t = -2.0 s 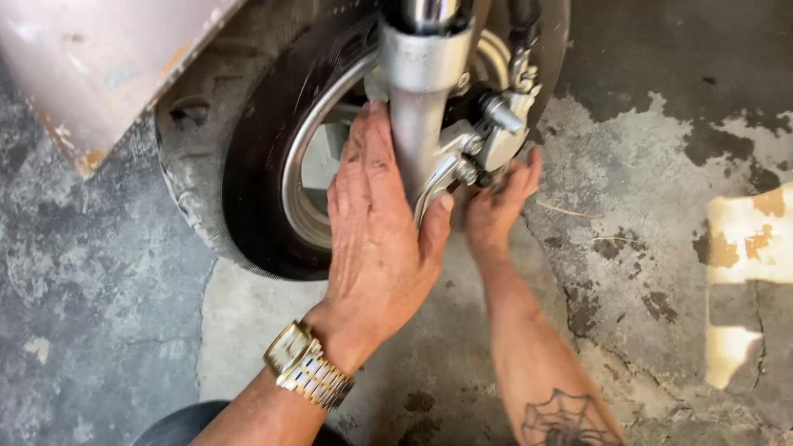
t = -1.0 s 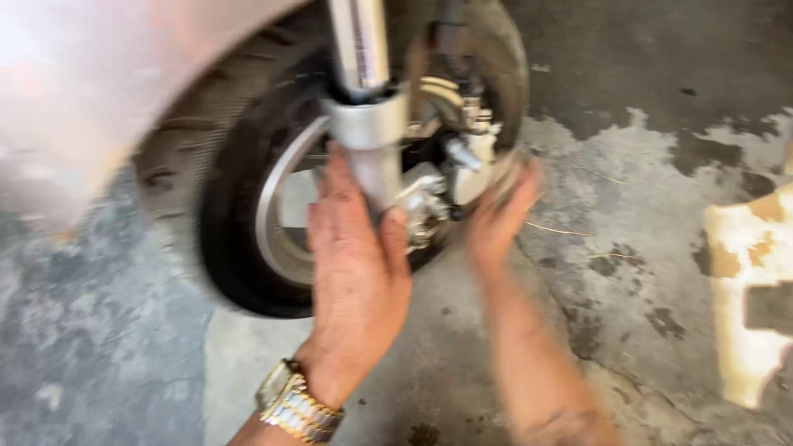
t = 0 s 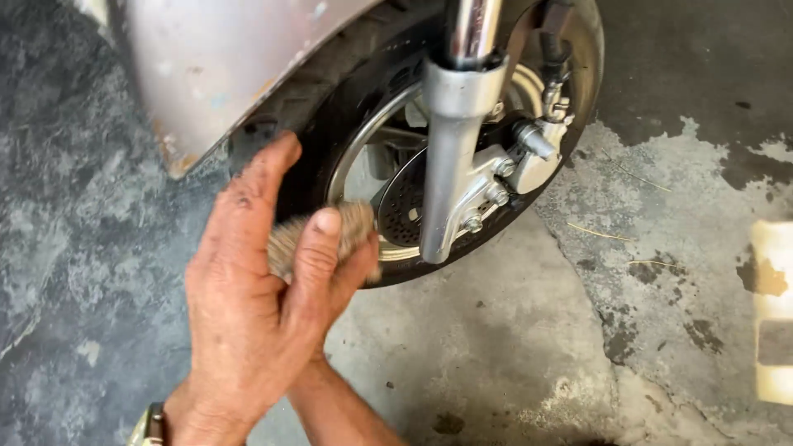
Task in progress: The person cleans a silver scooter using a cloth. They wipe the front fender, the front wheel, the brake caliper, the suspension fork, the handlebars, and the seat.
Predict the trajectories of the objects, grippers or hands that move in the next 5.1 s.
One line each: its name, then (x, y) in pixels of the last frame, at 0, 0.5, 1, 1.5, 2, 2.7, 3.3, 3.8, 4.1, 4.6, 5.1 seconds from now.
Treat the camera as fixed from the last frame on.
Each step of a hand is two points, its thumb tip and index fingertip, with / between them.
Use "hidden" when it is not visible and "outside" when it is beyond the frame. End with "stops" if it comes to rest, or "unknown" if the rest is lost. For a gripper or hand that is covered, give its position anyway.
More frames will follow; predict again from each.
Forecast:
dirty beige cloth: (325, 242) (464, 249) (480, 252) (520, 206) (495, 224) (512, 225) (557, 231) (558, 176) (537, 227) (486, 228) (526, 162)
left hand: (340, 227)/(288, 146) (412, 208)/(398, 154) (456, 225)/(419, 161) (443, 218)/(405, 168) (450, 213)/(410, 164) (408, 196)/(415, 179) (412, 196)/(409, 176) (428, 202)/(410, 171) (425, 208)/(405, 179) (417, 196)/(404, 170) (388, 214)/(382, 161)
right hand: (346, 255)/(384, 230) (449, 263)/(499, 244) (480, 251)/(483, 236) (530, 209)/(547, 204) (497, 203)/(520, 191) (489, 225)/(512, 205) (540, 219)/(568, 214) (509, 172)/(564, 141) (521, 198)/(554, 183) (475, 224)/(517, 197) (442, 247)/(440, 217)

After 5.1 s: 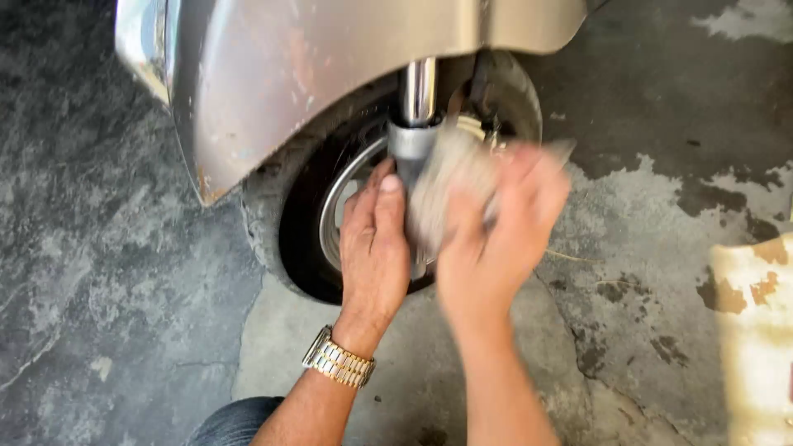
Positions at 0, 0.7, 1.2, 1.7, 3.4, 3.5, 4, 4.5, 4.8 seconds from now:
dirty beige cloth: (449, 183) (430, 176) (420, 138) (323, 145) (462, 265) (525, 197) (436, 275) (474, 248) (495, 233)
left hand: (343, 225)/(340, 183) (342, 170)/(385, 174) (357, 206)/(366, 180) (269, 203)/(256, 184) (386, 233)/(358, 184) (387, 238)/(361, 185) (389, 240)/(364, 186) (396, 234)/(373, 182) (392, 242)/(368, 185)
right hand: (386, 251)/(384, 226) (414, 190)/(457, 156) (367, 178)/(426, 136) (283, 156)/(326, 131) (449, 269)/(467, 254) (492, 230)/(519, 203) (427, 271)/(434, 264) (440, 257)/(446, 256) (472, 242)/(472, 240)

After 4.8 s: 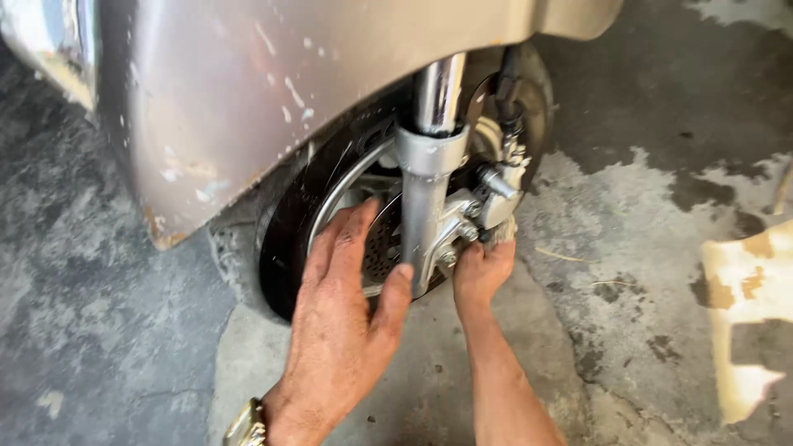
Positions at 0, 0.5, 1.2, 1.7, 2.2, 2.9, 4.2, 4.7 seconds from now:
dirty beige cloth: (501, 232) (536, 215) (548, 172) (571, 161) (536, 197) (565, 146) (537, 151) (516, 208)
left hand: (401, 269)/(370, 199) (423, 239)/(393, 177) (437, 197)/(401, 188) (439, 186)/(405, 178) (437, 187)/(401, 176) (452, 182)/(414, 169) (455, 159)/(418, 163) (451, 164)/(420, 166)
right hand: (476, 242)/(475, 238) (535, 209)/(538, 242) (534, 187)/(530, 189) (546, 175)/(537, 180) (538, 145)/(545, 139) (550, 159)/(557, 148) (525, 160)/(559, 166) (510, 200)/(531, 201)

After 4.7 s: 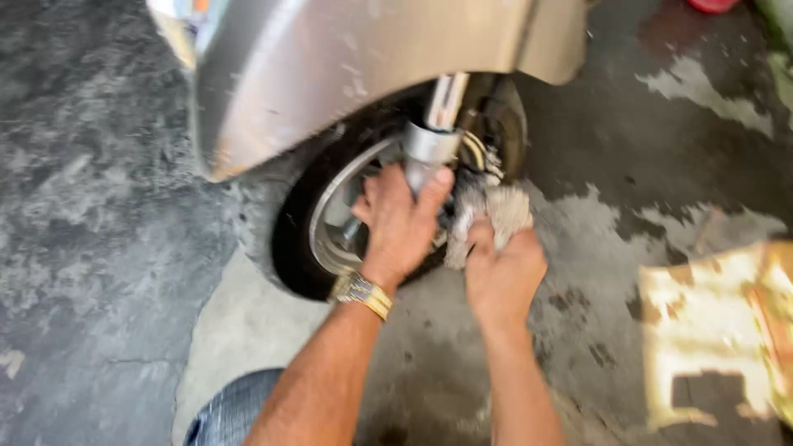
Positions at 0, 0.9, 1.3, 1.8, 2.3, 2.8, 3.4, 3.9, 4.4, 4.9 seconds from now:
dirty beige cloth: (489, 218) (500, 218) (542, 145) (487, 245) (519, 169) (528, 177) (498, 234) (515, 210) (540, 188) (495, 241)
left hand: (442, 174)/(414, 176) (444, 179)/(412, 182) (450, 179)/(415, 181) (447, 180)/(413, 180) (451, 180)/(413, 179) (450, 180)/(409, 175) (447, 179)/(414, 179) (450, 184)/(414, 187) (451, 186)/(415, 186) (455, 190)/(416, 186)
right hand: (485, 211)/(501, 214) (474, 225)/(497, 213) (525, 156)/(519, 157) (487, 237)/(496, 229) (494, 199)/(509, 180) (503, 185)/(521, 168) (507, 215)/(525, 210) (513, 206)/(517, 204) (527, 197)/(541, 187) (512, 213)/(525, 204)

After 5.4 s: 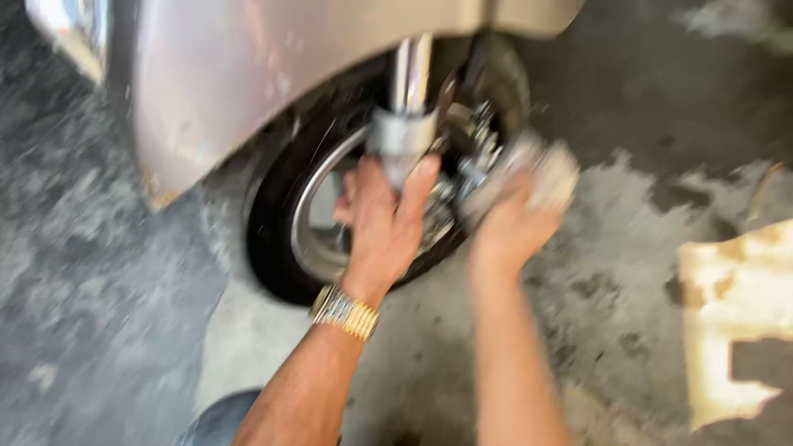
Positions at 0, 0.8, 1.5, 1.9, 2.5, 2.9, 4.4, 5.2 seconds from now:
dirty beige cloth: (527, 176) (525, 189) (533, 161) (496, 205) (516, 192) (483, 203) (456, 226) (449, 231)
left hand: (435, 167)/(400, 167) (435, 159)/(402, 163) (433, 152)/(402, 159) (424, 154)/(398, 154) (432, 158)/(399, 159) (436, 153)/(401, 152) (440, 243)/(393, 211) (468, 242)/(451, 243)
right hand: (524, 167)/(533, 157) (501, 184)/(518, 173) (480, 197)/(506, 180) (495, 185)/(508, 168) (507, 194)/(545, 175) (461, 201)/(481, 188) (483, 228)/(461, 235) (482, 236)/(490, 200)

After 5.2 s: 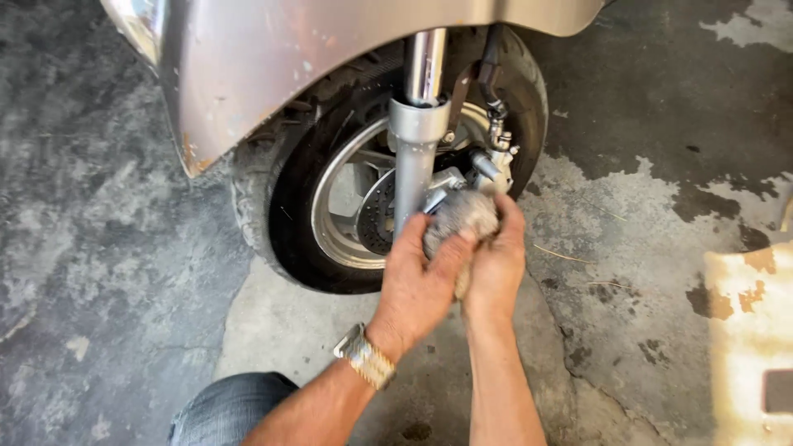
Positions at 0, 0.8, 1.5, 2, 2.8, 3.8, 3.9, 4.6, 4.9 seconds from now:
dirty beige cloth: (462, 223) (528, 235) (537, 303) (523, 198) (484, 241) (505, 224) (515, 238) (482, 202) (477, 209)
left hand: (480, 232)/(463, 234) (535, 250)/(524, 245) (570, 337)/(542, 312) (541, 194)/(530, 199) (475, 242)/(446, 224) (502, 240)/(483, 225) (516, 246)/(497, 208) (469, 237)/(474, 248) (466, 234)/(467, 256)
right hand: (495, 230)/(504, 196) (541, 217)/(552, 191) (580, 209)/(584, 205) (516, 231)/(520, 208) (511, 227)/(512, 202) (503, 183)/(546, 170) (515, 200)/(540, 183) (490, 192)/(522, 141) (490, 196)/(510, 156)

